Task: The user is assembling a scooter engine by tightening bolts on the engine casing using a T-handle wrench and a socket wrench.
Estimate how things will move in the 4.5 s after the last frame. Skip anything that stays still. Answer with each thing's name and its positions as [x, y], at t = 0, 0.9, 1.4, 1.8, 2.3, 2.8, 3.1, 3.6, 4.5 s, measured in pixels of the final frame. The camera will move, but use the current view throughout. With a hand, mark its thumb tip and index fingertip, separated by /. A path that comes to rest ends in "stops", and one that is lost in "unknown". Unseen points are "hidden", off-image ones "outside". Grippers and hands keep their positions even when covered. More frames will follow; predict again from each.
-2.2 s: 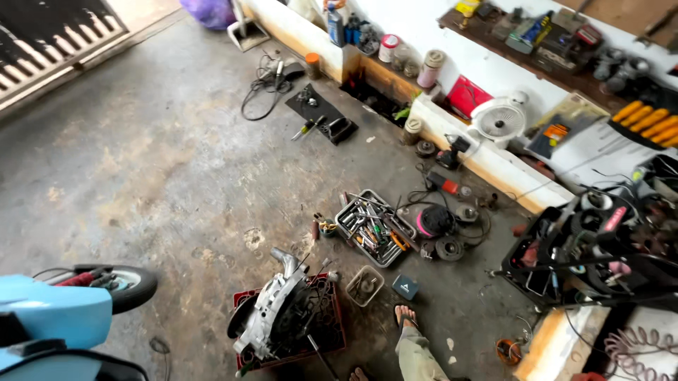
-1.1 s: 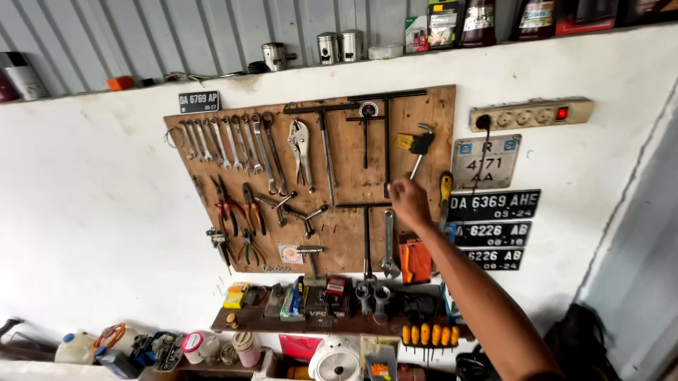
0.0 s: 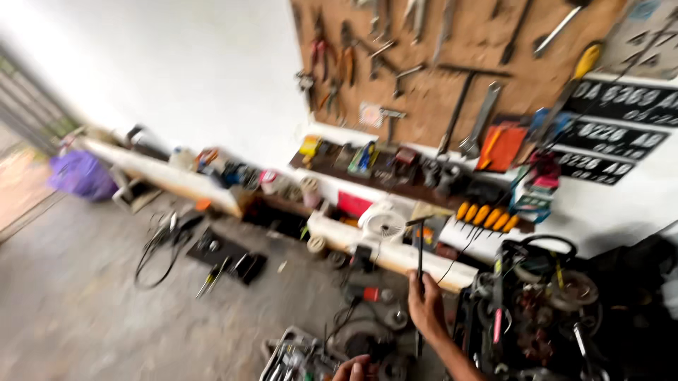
black T-handle socket wrench: [420, 277] outside outside outside outside outside outside outside outside
left hand: [347, 372]/[359, 365] outside outside outside outside outside outside outside outside
right hand: [415, 266]/[408, 265] outside outside outside outside outside outside outside outside

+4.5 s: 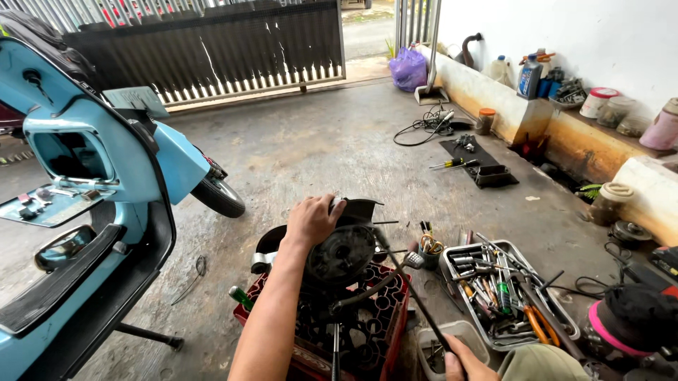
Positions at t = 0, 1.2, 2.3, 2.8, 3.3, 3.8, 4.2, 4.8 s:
black T-handle socket wrench: [417, 300] [406, 290] [408, 300] stops
left hand: [344, 202]/[332, 200] [372, 252]/[373, 266] [388, 265]/[396, 267] [388, 264]/[397, 267] [391, 261]/[400, 266] [383, 255]/[398, 261] stops
right hand: [448, 348]/[443, 325] [423, 301]/[406, 304] [425, 357]/[456, 315] [435, 353]/[447, 337] [440, 339]/[452, 341] [447, 316]/[445, 367] [426, 342]/[439, 338] [419, 355]/[435, 316]

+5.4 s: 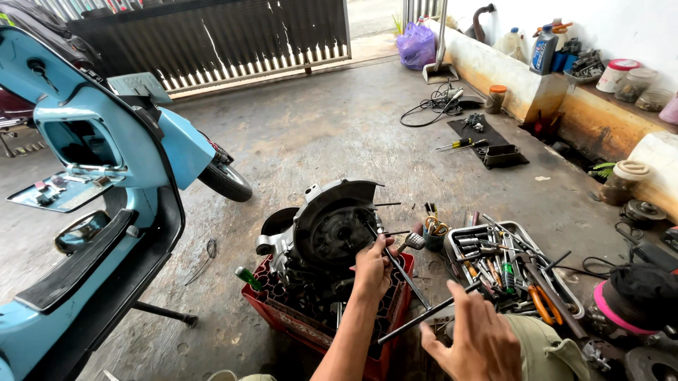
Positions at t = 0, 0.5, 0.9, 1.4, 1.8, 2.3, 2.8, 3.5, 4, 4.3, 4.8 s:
black T-handle socket wrench: [403, 273] [403, 273] [403, 274] [393, 260] [394, 261] [389, 258] [397, 265] [391, 261] [392, 259] [388, 262] [395, 268]
left hand: [381, 235]/[392, 239] [381, 234]/[392, 240] [380, 233]/[392, 239] [359, 193]/[347, 193] [357, 184]/[336, 186] [355, 184]/[335, 185] [356, 184]/[332, 191] [323, 199]/[318, 180] [316, 200]/[314, 182] stops
right hand: [426, 319]/[450, 300] [432, 317]/[440, 301] [401, 316]/[427, 294] [397, 291]/[408, 275] [405, 283]/[409, 278] [415, 271]/[418, 295] [430, 274]/[418, 289] [413, 302]/[411, 270] [411, 298]/[407, 272] [412, 302]/[407, 273] [422, 306]/[417, 276]

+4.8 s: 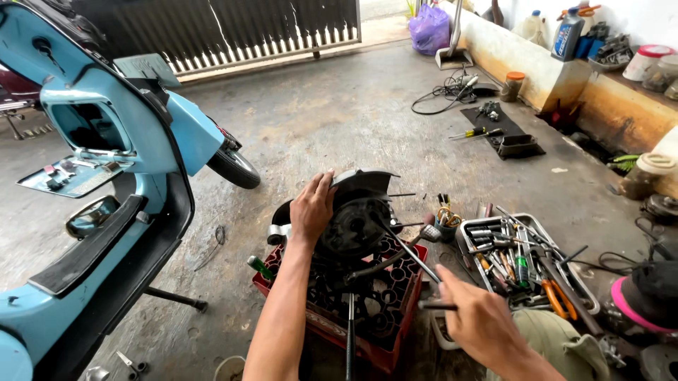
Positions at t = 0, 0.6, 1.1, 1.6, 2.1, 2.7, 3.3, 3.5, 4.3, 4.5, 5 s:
black T-handle socket wrench: [417, 260] [389, 265] [383, 267] [374, 272] [387, 296] [369, 291] [363, 290] [362, 291] [394, 296] [393, 292] [395, 290]
right hand: [445, 300]/[440, 270] [407, 295]/[401, 269] [391, 293]/[387, 275] [383, 300]/[386, 275] [410, 327]/[395, 296] [390, 319]/[376, 292] [372, 316]/[370, 300] [374, 323]/[374, 298] [415, 326]/[406, 299] [416, 324]/[406, 299] [406, 311]/[400, 303]

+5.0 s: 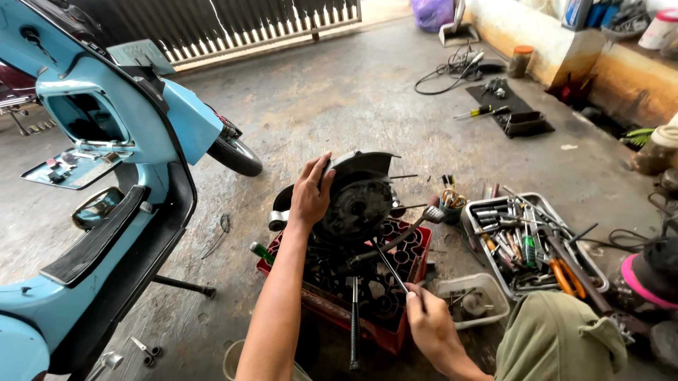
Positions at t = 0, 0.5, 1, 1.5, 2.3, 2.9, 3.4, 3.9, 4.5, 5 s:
black T-handle socket wrench: [396, 275] [398, 288] [396, 287] [401, 294] [397, 281] [396, 284] [394, 283] [393, 279] [388, 293] [346, 268]
left hand: [332, 174]/[328, 154] [377, 249]/[392, 257] [367, 239]/[382, 247] [366, 231]/[375, 237] [367, 233]/[373, 235] [368, 230]/[376, 234] [368, 232]/[369, 234] [367, 231]/[374, 240] [353, 239]/[369, 244] [319, 224]/[335, 223]
right hand: [408, 297]/[403, 288] [428, 304]/[441, 295] [397, 333]/[416, 311] [425, 320]/[433, 349] [404, 321]/[409, 294] [412, 321]/[406, 303] [408, 313]/[407, 292] [405, 310]/[400, 291] [406, 330]/[402, 299] [358, 308]/[358, 280]

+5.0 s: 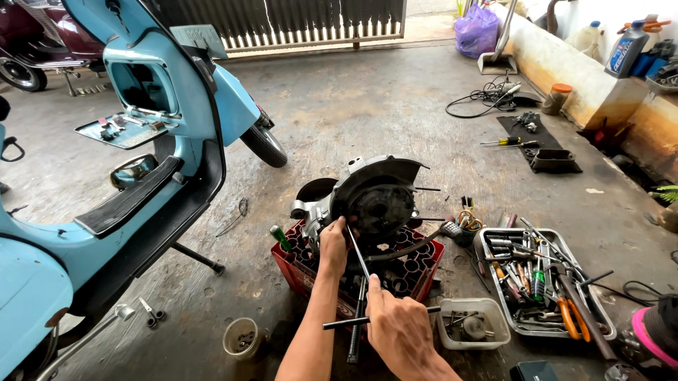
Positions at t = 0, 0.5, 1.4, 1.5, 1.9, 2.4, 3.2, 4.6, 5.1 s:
black T-handle socket wrench: [361, 262] [355, 263] [355, 253] [361, 261] [375, 285] [348, 281] [328, 271] [328, 281] [336, 291]
left hand: [341, 218]/[357, 220] [327, 203]/[324, 198] [329, 205]/[332, 189] [330, 206]/[335, 191] [323, 210]/[324, 202] [308, 216]/[308, 206] [307, 220]/[311, 206] [323, 240]/[318, 225] [324, 254]/[332, 238]
right hand: [369, 300]/[373, 274] [354, 292]/[363, 273] [362, 279]/[348, 272] [368, 281]/[353, 275] [389, 325]/[387, 308] [367, 329]/[363, 307] [332, 310]/[329, 314] [324, 325]/[332, 284] [330, 322]/[323, 305]

